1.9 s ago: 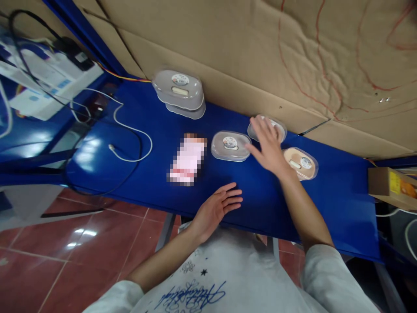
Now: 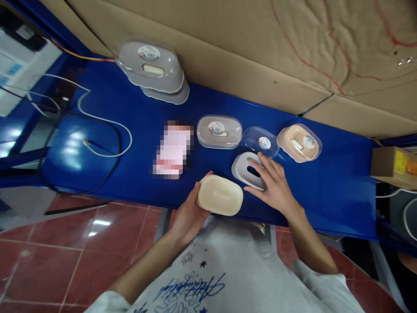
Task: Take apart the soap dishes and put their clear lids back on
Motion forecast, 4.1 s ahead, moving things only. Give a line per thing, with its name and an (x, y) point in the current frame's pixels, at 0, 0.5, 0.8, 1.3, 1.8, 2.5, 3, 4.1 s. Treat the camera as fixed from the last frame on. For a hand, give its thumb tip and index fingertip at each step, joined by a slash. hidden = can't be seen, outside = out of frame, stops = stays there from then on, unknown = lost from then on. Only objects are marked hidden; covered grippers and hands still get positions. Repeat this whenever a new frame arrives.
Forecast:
clear lid with sticker: (261, 142) (261, 142) (261, 142) (261, 142) (261, 142) (261, 142) (260, 143) (243, 173)
gray slotted soap tray: (251, 170) (251, 166) (251, 166) (251, 166) (240, 175) (227, 180) (228, 185) (238, 175)
cream soap dish base: (220, 196) (226, 193) (225, 193) (219, 194) (222, 190) (227, 182) (228, 186) (238, 175)
left hand: (202, 179)/(212, 173) (212, 193)/(213, 179) (195, 192)/(197, 180) (207, 192)/(213, 185) (206, 179)/(218, 176) (212, 178)/(223, 173) (212, 177)/(217, 169) (218, 170)/(229, 163)
right hand: (246, 188)/(249, 160) (228, 216)/(220, 206) (233, 214)/(223, 208) (226, 220)/(218, 218) (241, 194)/(237, 180) (226, 203)/(222, 189) (254, 155)/(257, 138) (250, 194)/(251, 180)

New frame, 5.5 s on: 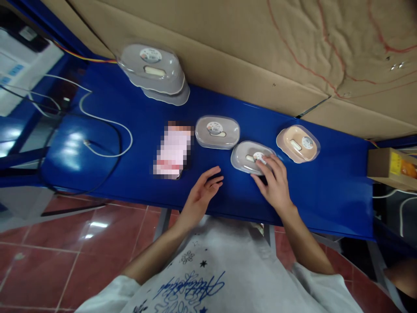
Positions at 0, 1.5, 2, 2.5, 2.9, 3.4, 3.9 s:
clear lid with sticker: (254, 157) (261, 115) stops
gray slotted soap tray: (252, 158) (260, 118) stops
cream soap dish base: (251, 159) (259, 120) stops
clear lid with sticker: (301, 143) (250, 161) stops
peach slotted soap tray: (297, 144) (228, 199) (228, 196) (231, 194) (240, 182) (240, 171) (240, 171)
cream soap dish base: (296, 145) (228, 199) (228, 198) (230, 208) (223, 208) (226, 204) (205, 196)
left hand: (218, 181)/(220, 169) (214, 190)/(220, 178) (222, 211)/(218, 173) (220, 217)/(218, 181) (210, 218)/(215, 193) (220, 225)/(211, 186) (177, 191)/(195, 176)
right hand: (252, 176)/(255, 160) (233, 200)/(235, 170) (235, 216)/(228, 198) (243, 211)/(235, 198) (242, 200)/(239, 186) (230, 227)/(224, 215) (240, 201)/(236, 184)

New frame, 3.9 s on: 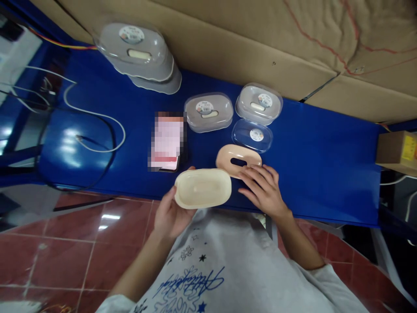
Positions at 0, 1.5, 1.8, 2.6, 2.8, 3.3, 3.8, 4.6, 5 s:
clear lid with sticker: (252, 135) (245, 164) (228, 180) (262, 145) (269, 138) (276, 135) stops
peach slotted soap tray: (238, 162) (223, 181) (224, 180) (259, 146) (266, 139) (273, 136) stops
cream soap dish base: (203, 189) (223, 182) (223, 180) (260, 147) (266, 139) (272, 137) stops
clear lid with sticker: (208, 110) (208, 110) (208, 110) (208, 110) (208, 110) (226, 161) (223, 134) stops
gray slotted soap tray: (208, 114) (208, 114) (208, 114) (208, 114) (208, 114) (226, 164) (227, 179) (228, 180) (230, 187)
cream soap dish base: (210, 115) (210, 115) (210, 115) (210, 115) (210, 115) (227, 164) (227, 179) (233, 181) (236, 183)
left hand: (174, 184)/(192, 168) (205, 174)/(215, 163) (206, 173)/(220, 160) (230, 165)/(223, 134) (232, 134)/(217, 85) (227, 179)/(230, 141) (231, 157)/(229, 126) (234, 180)/(231, 162) (236, 183)/(235, 169)
right hand: (239, 192)/(234, 176) (243, 184)/(246, 159) (230, 202)/(226, 181) (259, 164)/(261, 144) (266, 156)/(271, 136) (242, 185)/(243, 163) (234, 198)/(228, 182) (243, 188)/(239, 185) (245, 194)/(240, 196)

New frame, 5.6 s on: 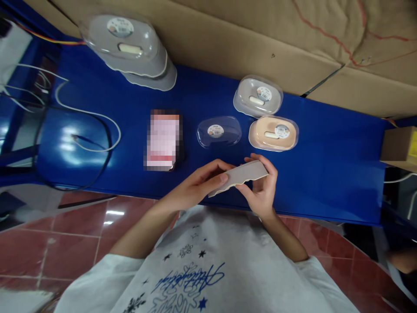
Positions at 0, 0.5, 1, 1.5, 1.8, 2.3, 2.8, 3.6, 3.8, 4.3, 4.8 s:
gray slotted soap tray: (239, 176) (243, 177) (242, 175) (246, 167) (243, 164) (238, 169) (223, 162) (218, 166) (219, 165) (228, 154) (226, 155)
cream soap dish base: (237, 179) (241, 176) (244, 175) (240, 169) (238, 165) (234, 173) (230, 181) (241, 193) (251, 200) (236, 187) (232, 186)
left hand: (230, 176)/(234, 175) (240, 209)/(250, 180) (241, 202)/(251, 184) (239, 197)/(243, 178) (230, 190)/(232, 178) (223, 186)/(224, 184) (207, 171)/(229, 172) (215, 182)/(221, 159) (224, 186)/(225, 161) (236, 176)/(235, 154) (223, 208)/(216, 185)
right hand: (236, 187)/(260, 158) (241, 180)/(257, 155) (249, 190)/(246, 157) (243, 189)/(260, 153) (239, 188)/(259, 153) (251, 170)/(265, 157) (252, 165)/(257, 163) (255, 178)/(265, 176) (257, 186)/(260, 180) (259, 180)/(247, 175) (245, 171)/(230, 165)

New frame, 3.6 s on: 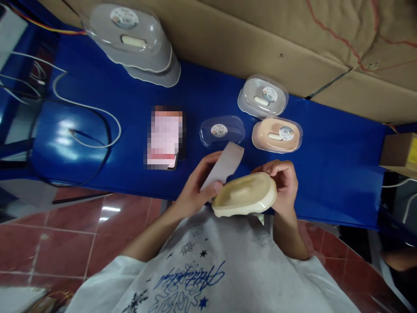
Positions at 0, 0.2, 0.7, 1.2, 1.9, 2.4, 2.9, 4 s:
gray slotted soap tray: (223, 167) (223, 165) (231, 154) (229, 155) (235, 183) (238, 185) (241, 185) (221, 181)
cream soap dish base: (244, 195) (253, 201) (238, 188) (234, 187) (235, 183) (238, 184) (241, 185) (221, 180)
left hand: (219, 183)/(225, 160) (227, 187)/(228, 161) (238, 176)/(238, 155) (225, 208)/(218, 186) (226, 197)/(219, 168) (226, 198)/(230, 172) (229, 199)/(236, 170) (215, 195)/(214, 165)
right hand: (258, 180)/(269, 178) (259, 188)/(264, 182) (261, 182)/(249, 176) (247, 172)/(233, 165) (249, 201)/(239, 197) (251, 204)/(239, 202) (252, 201)/(243, 199) (222, 145)/(213, 119)

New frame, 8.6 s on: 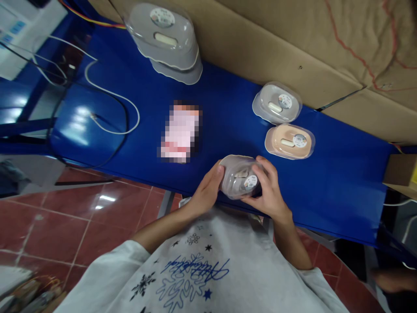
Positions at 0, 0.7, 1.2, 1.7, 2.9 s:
clear lid with sticker: (293, 141) (293, 141) (293, 141) (282, 157) (282, 153)
peach slotted soap tray: (289, 143) (289, 143) (289, 143) (278, 158) (237, 182)
cream soap dish base: (287, 143) (287, 143) (287, 143) (278, 158) (238, 182)
clear lid with sticker: (242, 180) (233, 170) (240, 147) (240, 121) (240, 121)
gray slotted soap tray: (238, 175) (233, 171) (239, 149) (240, 125) (240, 125)
cream soap dish base: (240, 176) (236, 171) (240, 151) (241, 126) (241, 126)
left hand: (222, 163)/(237, 162) (216, 166)/(215, 155) (230, 164)/(223, 136) (243, 164)/(236, 128) (233, 204)/(228, 155)
right hand: (236, 194)/(253, 166) (255, 184)/(259, 154) (254, 167)/(261, 145) (270, 173)/(280, 145) (240, 198)/(238, 171)

